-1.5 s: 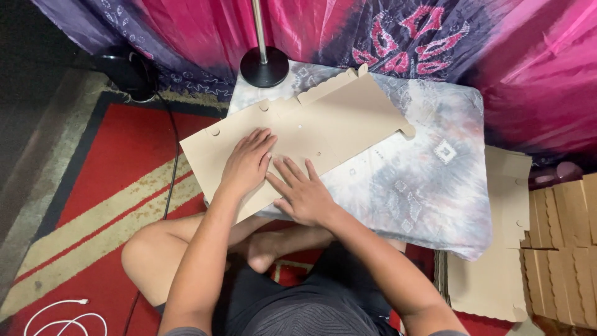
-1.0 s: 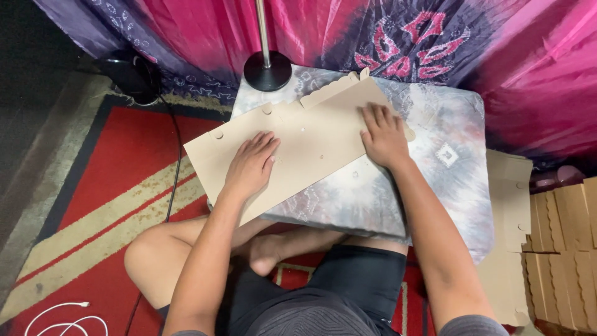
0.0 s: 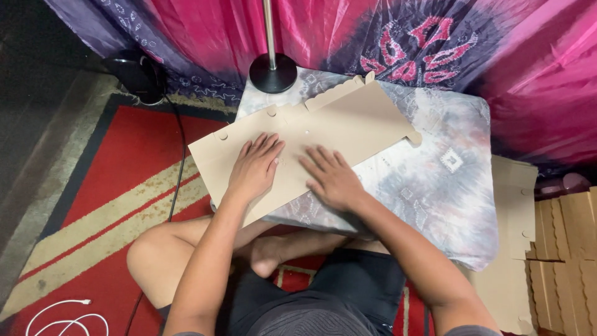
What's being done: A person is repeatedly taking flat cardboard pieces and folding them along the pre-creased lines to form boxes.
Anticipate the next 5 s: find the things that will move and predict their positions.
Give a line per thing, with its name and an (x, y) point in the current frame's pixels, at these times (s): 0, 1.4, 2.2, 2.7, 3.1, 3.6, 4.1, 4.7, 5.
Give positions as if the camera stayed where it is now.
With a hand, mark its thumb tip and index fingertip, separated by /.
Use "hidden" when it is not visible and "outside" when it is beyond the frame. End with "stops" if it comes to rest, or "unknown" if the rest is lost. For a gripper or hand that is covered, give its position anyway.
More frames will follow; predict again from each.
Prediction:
right hand: (305, 184)/(298, 158) (339, 155)/(338, 132) (289, 192)/(291, 161) (345, 166)/(347, 143) (336, 169)/(342, 146) (306, 184)/(302, 158) (379, 143)/(389, 122) (286, 209)/(283, 180) (336, 164)/(335, 142)

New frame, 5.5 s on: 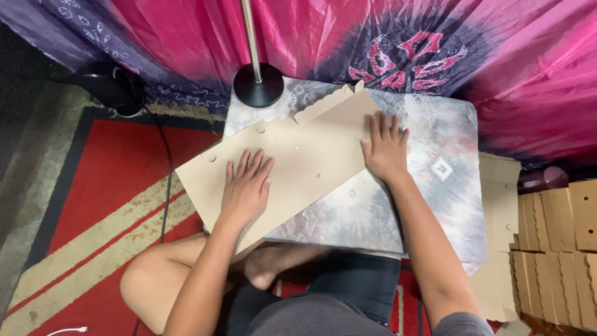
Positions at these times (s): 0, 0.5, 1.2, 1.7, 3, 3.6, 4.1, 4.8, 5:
right hand: (363, 140)/(373, 117) (284, 209)/(282, 178) (358, 145)/(365, 122) (274, 224)/(269, 191) (276, 225)/(271, 193) (367, 136)/(371, 113) (341, 165)/(344, 138) (289, 201)/(281, 174) (321, 169)/(318, 144)

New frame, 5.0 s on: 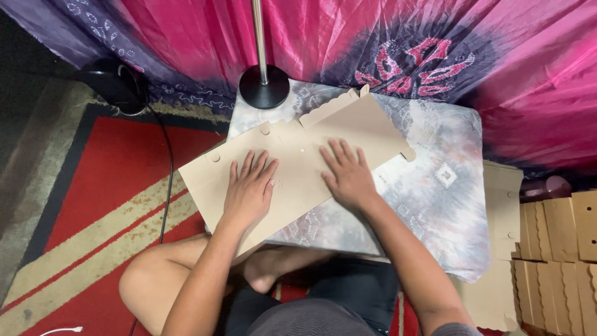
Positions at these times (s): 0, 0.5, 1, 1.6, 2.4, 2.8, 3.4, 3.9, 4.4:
left hand: (271, 181)/(277, 162) (272, 180)/(277, 162) (272, 180)/(277, 162) (272, 181)/(277, 162) (273, 181)/(278, 162) (274, 181)/(279, 162) (324, 226)/(323, 196) (363, 178)/(368, 156) (285, 205)/(289, 182)
right hand: (322, 173)/(320, 149) (371, 142)/(382, 120) (289, 219)/(286, 187) (358, 160)/(361, 139) (302, 213)/(302, 182) (315, 214)/(316, 184) (374, 166)/(384, 142) stops

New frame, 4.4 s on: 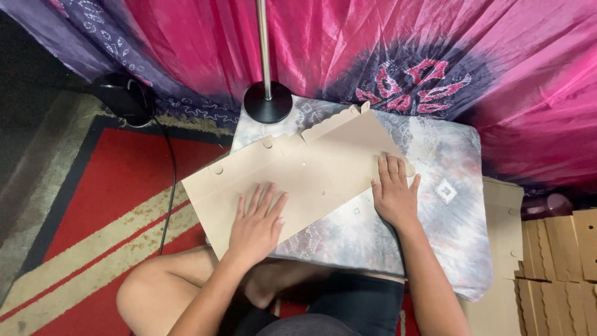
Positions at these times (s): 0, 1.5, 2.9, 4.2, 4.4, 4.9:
flat brown cardboard box blank with scalloped edges: (298, 179) (299, 179) (298, 174) (292, 168) (295, 174) (295, 185)
left hand: (282, 219)/(286, 196) (276, 218)/(278, 194) (258, 226)/(271, 213) (200, 225)/(202, 201) (199, 219)/(193, 198) (267, 208)/(268, 187)
right hand: (375, 180)/(381, 159) (327, 201)/(331, 175) (383, 158)/(386, 141) (410, 169)/(409, 165) (411, 191)/(419, 174) (402, 239)/(396, 232)

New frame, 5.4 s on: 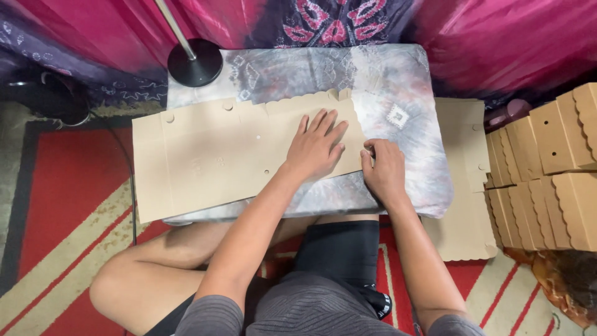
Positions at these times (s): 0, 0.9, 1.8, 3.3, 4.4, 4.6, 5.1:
left hand: (343, 146)/(347, 125) (336, 138)/(337, 117) (323, 162)/(326, 138) stops
right hand: (363, 152)/(367, 146) (351, 189)/(361, 159) (346, 159)/(360, 132) (345, 167)/(356, 139) (355, 155)/(367, 131) (338, 173)/(348, 146) (336, 176)/(345, 148)

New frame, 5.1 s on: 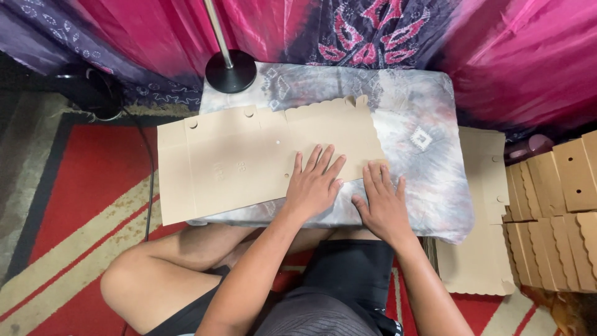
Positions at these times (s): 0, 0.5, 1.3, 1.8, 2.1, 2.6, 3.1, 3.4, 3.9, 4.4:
right hand: (353, 195)/(364, 169) (361, 192)/(372, 166) (365, 180)/(378, 156) (368, 178)/(382, 156) (364, 195)/(376, 170) (357, 202)/(370, 174) (362, 196)/(378, 168) (367, 185)/(383, 160) (366, 188)/(381, 162) (364, 189)/(378, 164)

